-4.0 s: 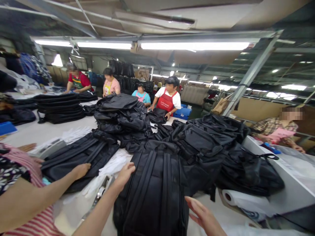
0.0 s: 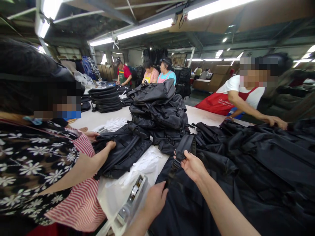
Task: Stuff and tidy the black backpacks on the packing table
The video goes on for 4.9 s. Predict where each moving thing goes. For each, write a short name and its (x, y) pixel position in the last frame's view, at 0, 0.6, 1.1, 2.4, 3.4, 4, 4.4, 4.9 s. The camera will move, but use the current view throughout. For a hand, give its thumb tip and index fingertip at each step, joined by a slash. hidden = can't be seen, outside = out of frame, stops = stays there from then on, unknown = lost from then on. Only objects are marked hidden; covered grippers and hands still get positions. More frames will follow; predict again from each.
black backpack: (190, 200) (192, 208) (195, 208) (194, 212) (194, 214) (192, 212) (191, 209) (191, 207)
left hand: (168, 191)/(169, 185) (164, 185)/(164, 191) (166, 186)/(167, 190) (164, 213)/(174, 206) (155, 210)/(166, 203) (154, 206)/(165, 204) (160, 202)/(160, 199) (161, 209)/(162, 200)
right hand: (182, 150)/(182, 150) (175, 169)/(177, 172) (165, 195)/(166, 194) (192, 211)/(188, 224) (185, 224)/(185, 225) (180, 219)/(178, 213) (176, 207)/(175, 197) (176, 197)/(173, 191)

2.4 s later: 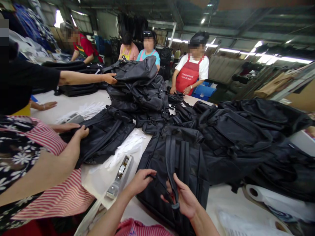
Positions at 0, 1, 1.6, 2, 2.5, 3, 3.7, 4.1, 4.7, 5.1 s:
left hand: (149, 181)/(157, 174) (141, 181)/(150, 174) (141, 178)/(150, 175) (145, 174)/(145, 172) (147, 179)/(146, 172) (146, 179)/(151, 173) (148, 174)/(149, 175) (147, 169)/(148, 170) (149, 167)/(148, 165) (147, 175)/(146, 176)
right hand: (172, 173)/(169, 183) (167, 184)/(166, 185) (163, 181)/(161, 178) (160, 174)/(158, 167) (159, 167)/(157, 163) (162, 165)/(161, 162) (161, 166)/(160, 163) (152, 163)/(155, 161) (154, 161)/(156, 159) (157, 157)/(156, 163)

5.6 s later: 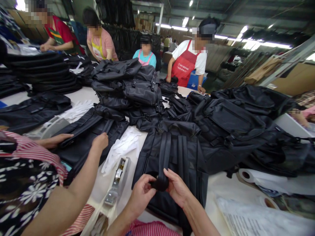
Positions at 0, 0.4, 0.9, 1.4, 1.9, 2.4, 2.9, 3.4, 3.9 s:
left hand: (155, 190)/(158, 184) (156, 201)/(155, 200) (148, 208)/(154, 199) (156, 197)/(160, 195) (150, 185)/(146, 180) (145, 180)/(146, 168) (141, 168)/(143, 167) (146, 181)/(152, 178) (148, 166)/(148, 165)
right hand: (163, 169)/(164, 172) (163, 171)/(159, 170) (161, 179)/(157, 173) (162, 172)/(161, 169) (153, 176)/(155, 167) (149, 167)/(149, 166) (153, 166)/(154, 166) (159, 170)/(157, 167) (158, 172)/(157, 168)

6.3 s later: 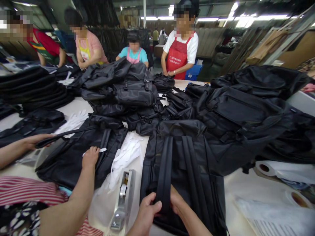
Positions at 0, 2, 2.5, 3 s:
black backpack: (181, 180) (181, 170) (181, 172) (181, 173)
right hand: (160, 185)/(159, 191) (168, 191)/(167, 187) unknown

